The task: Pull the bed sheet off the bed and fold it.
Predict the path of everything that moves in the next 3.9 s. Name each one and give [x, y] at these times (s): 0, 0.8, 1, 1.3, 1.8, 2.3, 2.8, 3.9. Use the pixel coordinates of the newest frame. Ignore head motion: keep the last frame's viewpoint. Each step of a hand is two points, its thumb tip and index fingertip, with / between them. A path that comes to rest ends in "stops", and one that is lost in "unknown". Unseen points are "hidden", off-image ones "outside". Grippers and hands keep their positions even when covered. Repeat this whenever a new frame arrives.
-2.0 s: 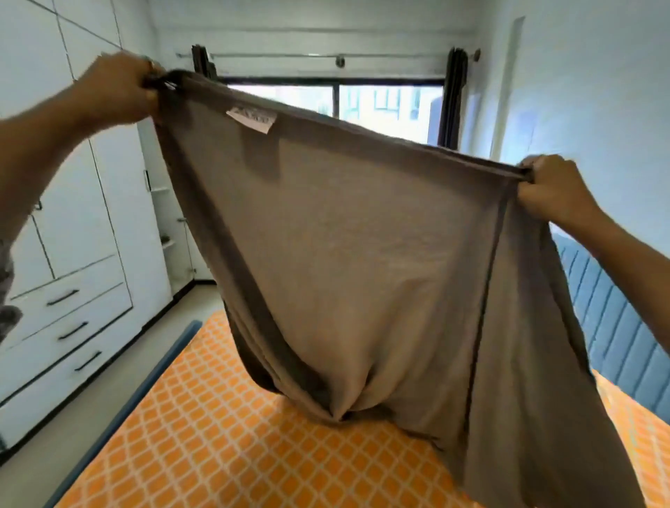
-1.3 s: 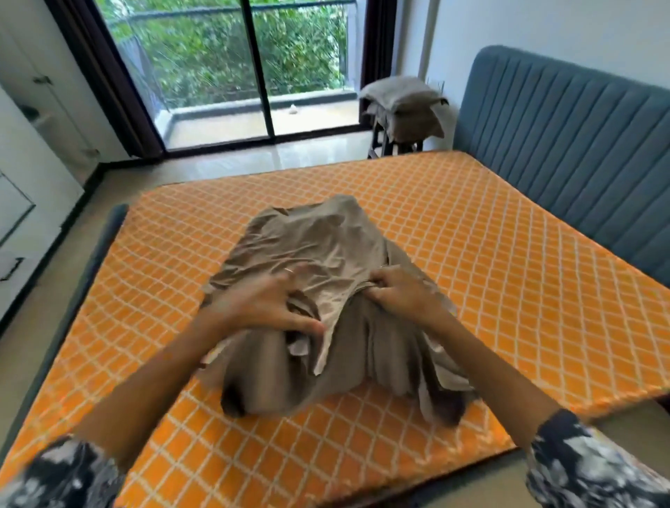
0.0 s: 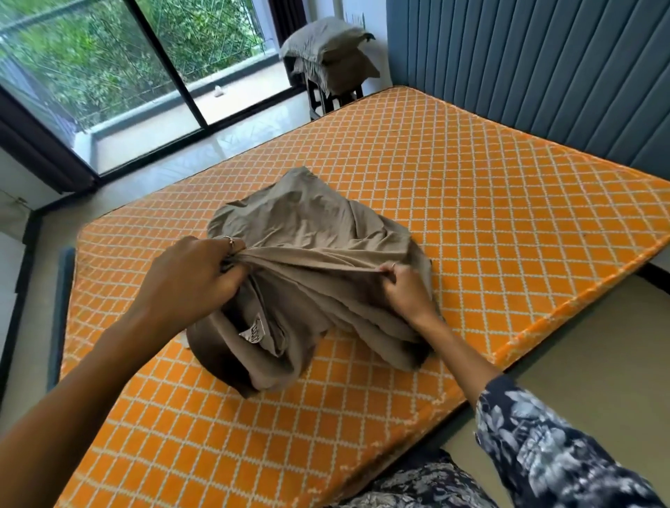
brown bed sheet: [309, 274] [316, 264] [315, 264] [319, 268] [316, 262] [307, 247] [311, 234] [330, 218]
left hand: [244, 259]/[241, 267] [250, 225]/[248, 240] [250, 222]/[250, 238] [251, 227]/[244, 245] [246, 230]/[234, 253] [237, 244]/[218, 263] [229, 158]/[218, 181] [252, 73]/[243, 93]
right hand: [379, 273]/[370, 273] [348, 313]/[358, 281] [361, 300]/[352, 285] [404, 213]/[383, 206] [373, 223]/[371, 185] [338, 178]/[337, 141] [362, 238]/[360, 222] [424, 158]/[423, 154]

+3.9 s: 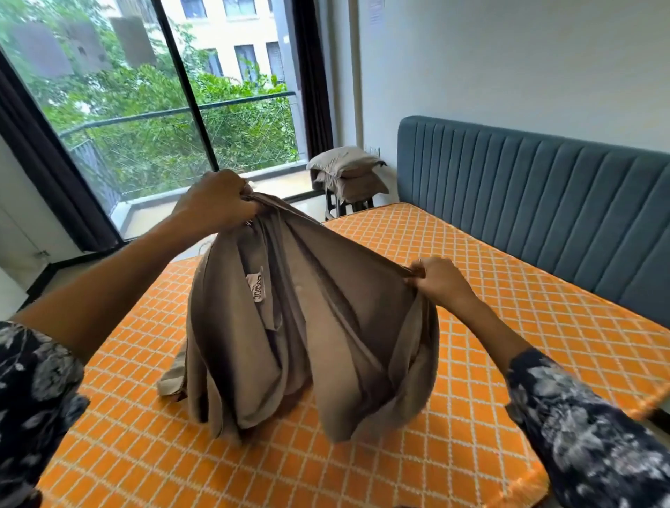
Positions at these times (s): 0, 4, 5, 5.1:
brown bed sheet: [309, 325] outside [306, 341] [309, 363]

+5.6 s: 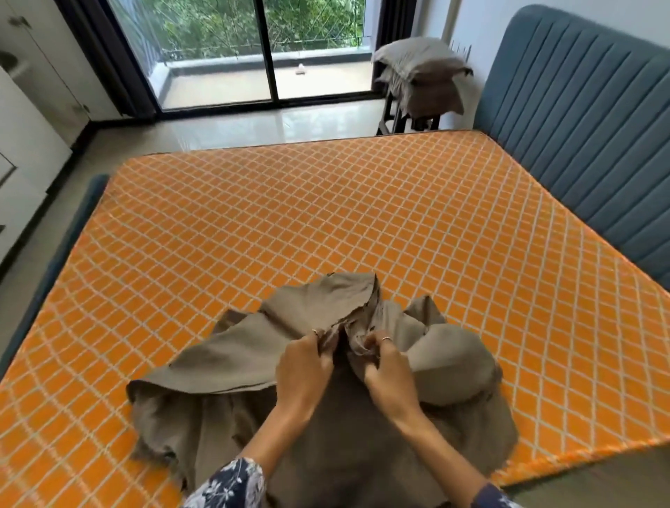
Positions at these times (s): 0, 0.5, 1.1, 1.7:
brown bed sheet: [335, 396] [326, 426] [304, 430] [352, 411]
left hand: [332, 332]/[325, 342] [331, 350]/[338, 367] [289, 350]/[296, 352] [235, 298]/[244, 302]
right hand: [364, 359]/[359, 346] [337, 370]/[342, 341] [325, 371]/[320, 356] [378, 349]/[374, 350]

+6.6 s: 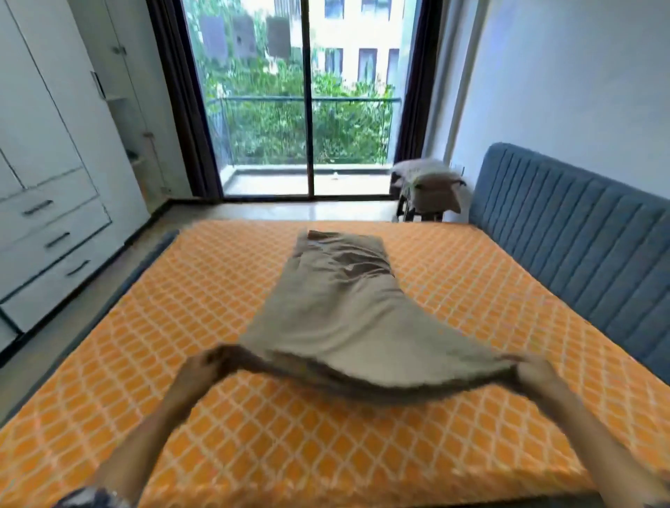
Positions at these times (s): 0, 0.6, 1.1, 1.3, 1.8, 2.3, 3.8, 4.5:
brown bed sheet: [351, 325] [355, 399] [351, 364] [351, 330] [347, 291] [347, 307] [349, 320] [355, 330]
left hand: [234, 352]/[237, 363] outside [227, 434]/[230, 449] [251, 343]/[251, 351] [311, 239]/[287, 234] [289, 332]/[263, 337] [303, 288]/[306, 293] [361, 313]/[351, 298]
right hand: [509, 374]/[490, 370] outside [517, 433]/[504, 433] [468, 335]/[461, 335] [388, 231]/[389, 232] [406, 330]/[417, 343] [398, 289]/[395, 292] [357, 349]/[359, 370]

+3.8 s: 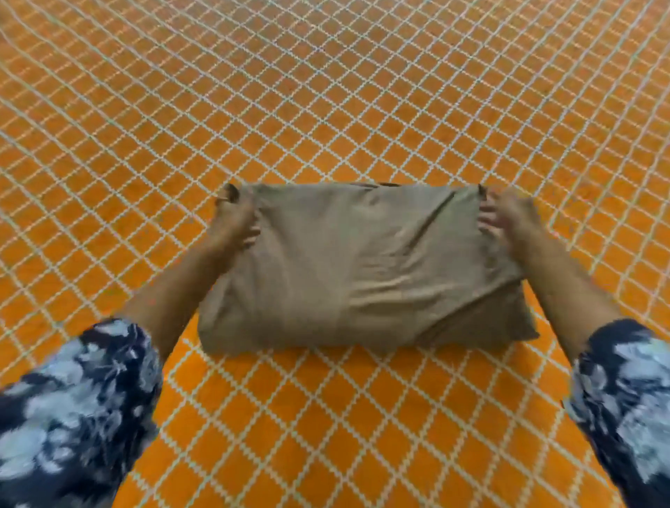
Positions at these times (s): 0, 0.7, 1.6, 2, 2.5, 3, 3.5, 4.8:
brown bed sheet: [364, 267] [375, 263] [509, 138] [384, 364] [391, 360] [403, 364] [403, 355] [394, 354]
left hand: [252, 190]/[261, 204] [387, 222]/[367, 178] [407, 55]/[411, 73] [321, 383]/[309, 372] [323, 335]/[308, 338] [340, 307]/[300, 269] [378, 311]/[363, 271] [348, 323]/[297, 300]
right hand: [488, 185]/[478, 192] [379, 319]/[378, 342] outside/[659, 143] [466, 402]/[454, 412] [468, 355]/[466, 369] [486, 305]/[490, 291] [518, 288]/[521, 298] [449, 345]/[493, 330]

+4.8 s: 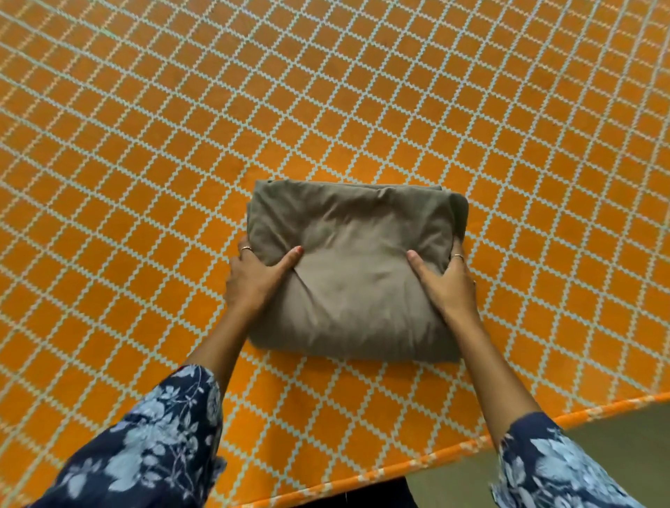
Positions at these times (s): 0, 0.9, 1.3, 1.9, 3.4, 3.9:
brown bed sheet: [356, 272] outside hidden hidden outside outside
left hand: [302, 247]/[249, 237] outside unknown
right hand: [409, 252]/[454, 232] outside unknown

